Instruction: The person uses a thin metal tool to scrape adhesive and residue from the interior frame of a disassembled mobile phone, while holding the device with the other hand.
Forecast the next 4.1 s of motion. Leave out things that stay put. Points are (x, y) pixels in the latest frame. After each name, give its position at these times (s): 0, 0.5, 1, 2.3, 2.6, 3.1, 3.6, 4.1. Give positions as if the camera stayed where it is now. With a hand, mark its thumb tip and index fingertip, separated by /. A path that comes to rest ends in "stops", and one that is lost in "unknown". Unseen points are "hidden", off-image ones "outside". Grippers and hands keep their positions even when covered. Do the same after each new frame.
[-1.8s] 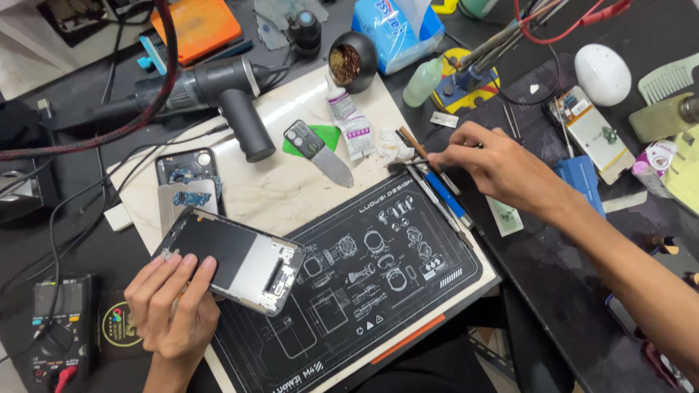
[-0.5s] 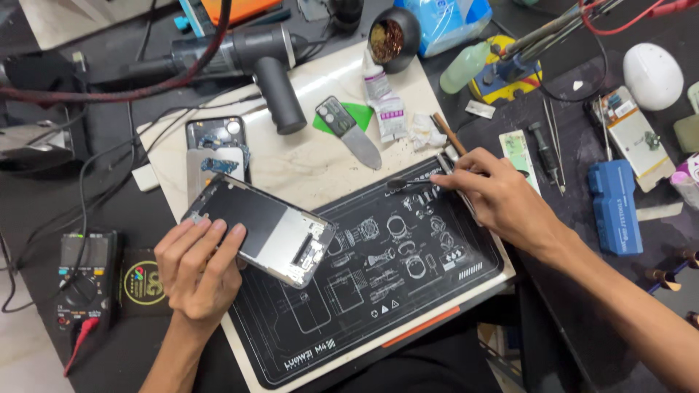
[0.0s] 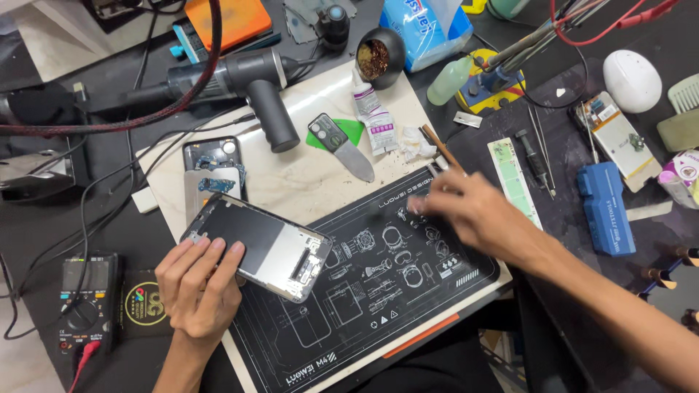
phone mid-frame: (258, 247) (256, 242) (259, 239) (245, 238) (245, 240) (238, 237) stops
black cleaning brush: (448, 203) (465, 228) (429, 288) (346, 245) (353, 227) (492, 253) (513, 164) (504, 169)
wooden-handled brush: (443, 148) (443, 148) (443, 148) (443, 148) (443, 148) (443, 148) (493, 131) (493, 128)
left hand: (225, 251)/(240, 245) (225, 248)/(240, 244) (226, 247)/(239, 238) (210, 247)/(216, 240) (206, 249)/(218, 238) (198, 241)/(214, 233) (198, 247)/(219, 230) (199, 242)/(223, 233)
right hand: (447, 212)/(415, 201) (474, 240)/(440, 241) (448, 303)/(399, 296) (372, 263)/(335, 246) (384, 246)/(347, 226) (525, 260)/(480, 256) (541, 178)/(512, 164) (527, 177)/(509, 169)

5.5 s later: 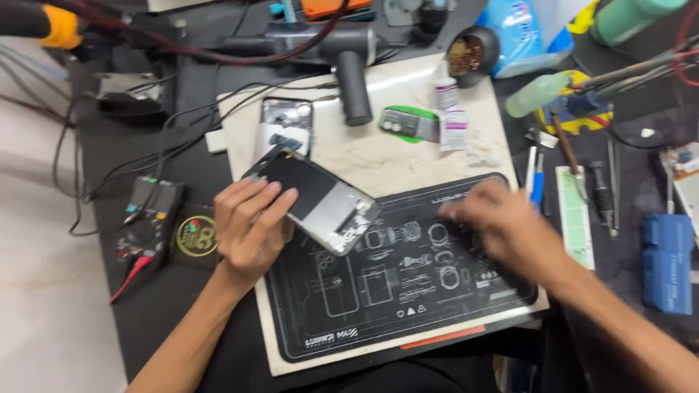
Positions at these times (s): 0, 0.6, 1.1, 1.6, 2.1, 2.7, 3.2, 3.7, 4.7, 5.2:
phone mid-frame: (311, 200) (310, 207) (254, 188) (364, 209) (452, 213) (450, 217) (445, 218) (458, 226) (457, 237) (456, 234)
black cleaning brush: (459, 211) (384, 258) (362, 218) (589, 194) (583, 198) (592, 186) (592, 186) (592, 186) (497, 185) (508, 191)
thin silver scraping tool: (530, 175) (530, 175) (530, 175) (530, 175) (530, 175) (524, 171) (522, 171) (522, 161) (528, 177) (528, 177)
left hand: (283, 201)/(291, 191) (276, 198)/(283, 187) (213, 171)/(221, 166) (329, 206)/(356, 197) (422, 222)/(451, 205) (416, 229)/(445, 215) (415, 230)/(443, 213) (429, 237)/(456, 222) (423, 243)/(450, 227) (423, 245)/(449, 228)
right hand: (471, 226)/(430, 213) (397, 273)/(370, 258) (394, 248)/(362, 219) (571, 185)/(575, 161) (562, 196)/(565, 186) (536, 209)/(540, 188) (532, 196)/(541, 175) (528, 199)/(536, 172) (516, 207)/(480, 176) (517, 208)/(484, 173)

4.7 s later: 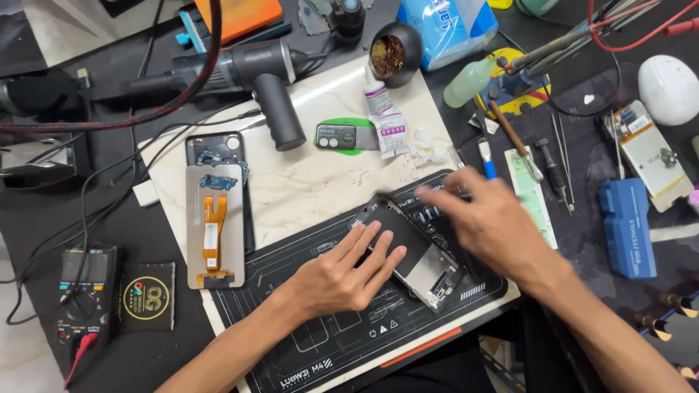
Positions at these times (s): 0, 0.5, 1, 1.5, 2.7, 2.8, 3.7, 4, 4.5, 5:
phone mid-frame: (408, 253) (407, 250) (403, 249) (398, 236) (376, 215) (379, 202) (307, 138) (299, 136) (283, 139) (301, 147)
black cleaning brush: (437, 196) (444, 205) (455, 211) (468, 226) (456, 214) (462, 197) (421, 217) (420, 210) (424, 209) (426, 220)
left hand: (377, 264)/(400, 245) (377, 267)/(399, 246) (375, 264)/(398, 245) (373, 252)/(394, 239) (337, 158)/(408, 166) (339, 147)/(409, 156) (230, 98)/(344, 101) (223, 110)/(333, 101) (212, 144)/(303, 97) (232, 145)/(331, 110)
right hand: (460, 214)/(417, 191) (457, 220)/(417, 191) (473, 238)/(440, 210) (445, 227)/(430, 230) (436, 240)/(424, 234) (462, 216)/(447, 203) (447, 239)/(411, 202) (433, 243)/(405, 202) (436, 249)/(397, 206) (451, 246)/(400, 210)

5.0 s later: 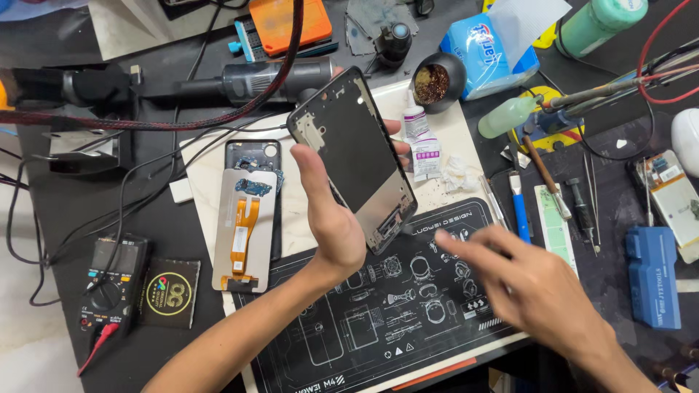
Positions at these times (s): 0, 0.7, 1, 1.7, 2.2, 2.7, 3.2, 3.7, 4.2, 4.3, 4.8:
phone mid-frame: (354, 159) (384, 170) (383, 168) (374, 167) (370, 162) (373, 170) (379, 178) (389, 194) (403, 207) (405, 209) (414, 215)
black cleaning brush: (459, 242) (453, 246) (459, 234) (461, 238) (516, 206) (512, 214) (510, 225) (529, 211) (541, 202) (542, 201) (548, 201)
left hand: (292, 151)/(385, 127) (336, 153)/(420, 148) (333, 157)/(412, 142) (318, 151)/(411, 139) (313, 141)/(406, 137) (317, 130)/(411, 145) (328, 137)/(408, 147) (339, 137)/(420, 156) (352, 144)/(440, 166) (355, 143)/(444, 169) (363, 149)/(447, 171)
right hand: (481, 271)/(435, 230) (486, 259)/(435, 243) (498, 257)/(446, 232) (495, 252)/(443, 231) (528, 236)/(482, 209) (531, 236)/(487, 209) (532, 253)/(480, 221) (551, 235)/(512, 204) (555, 216)/(529, 182) (557, 215)/(532, 179) (561, 215)/(536, 178)

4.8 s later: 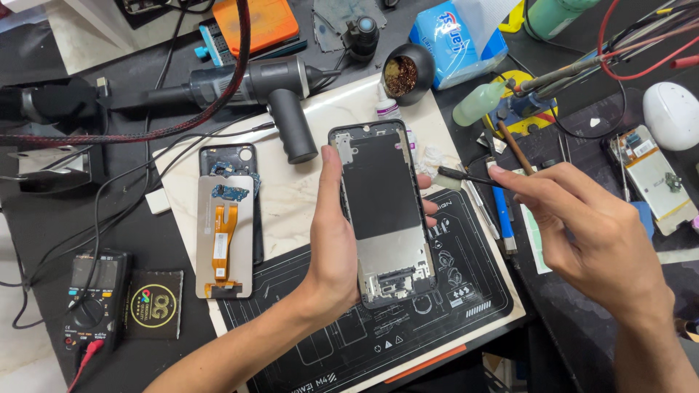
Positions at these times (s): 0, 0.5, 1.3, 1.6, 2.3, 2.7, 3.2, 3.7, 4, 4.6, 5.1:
phone mid-frame: (382, 213) (399, 225) (422, 244) (422, 245) (413, 236) (407, 231) (409, 239) (409, 239) (406, 240) stops
black cleaning brush: (513, 188) (520, 185) (537, 176) (497, 262) (527, 220) (529, 263) (566, 185) (552, 189) (543, 194) (529, 208) (524, 215)
left hand: (324, 151)/(413, 166) (345, 161)/(432, 179) (366, 164)/(465, 205) (381, 170)/(462, 196) (377, 165)/(453, 195) (363, 163)/(438, 189) (365, 168)/(444, 192) (363, 166)/(444, 191) (362, 165)/(442, 192) (359, 164)/(440, 191) (355, 162)/(436, 192)
right hand: (528, 201)/(500, 166) (534, 199)/(506, 166) (545, 192)/(526, 160) (517, 276)/(462, 243) (549, 254)/(491, 221) (561, 277)/(498, 253) (584, 196)/(568, 163) (567, 199)/(548, 165) (559, 206)/(538, 172) (553, 219)/(521, 190) (551, 234)/(516, 202)

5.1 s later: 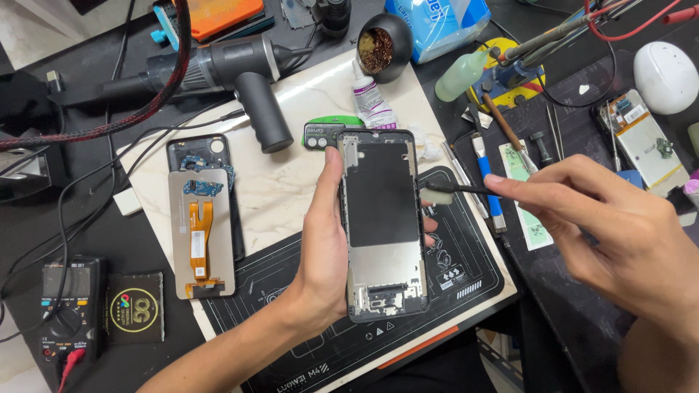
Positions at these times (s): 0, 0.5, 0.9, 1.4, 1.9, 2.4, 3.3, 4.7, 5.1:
phone mid-frame: (382, 225) (373, 222) (366, 215) (366, 215) (344, 191) (354, 219) (329, 282) (353, 276) (355, 279)
black cleaning brush: (508, 194) (504, 224) (515, 270) (508, 248) (557, 178) (531, 182) (511, 171) stops
thin silver scraping tool: (472, 193) (472, 193) (472, 193) (472, 193) (472, 193) (472, 193) (475, 182) (429, 268) (435, 272)
left hand: (328, 149)/(416, 176) (323, 152)/(401, 173) (315, 151)/(390, 165) (315, 151)/(390, 166) (290, 147)/(373, 158) (351, 234)/(314, 156) (313, 324)/(309, 261) (354, 322)/(334, 254) (358, 323)/(338, 257)
right hand: (536, 213)/(500, 182) (554, 254)/(493, 227) (545, 285)/(475, 268) (529, 287)/(469, 253) (566, 195)/(556, 164) (516, 190)/(519, 172) (478, 207)/(483, 189) (411, 266)/(420, 255) (415, 266)/(423, 258)

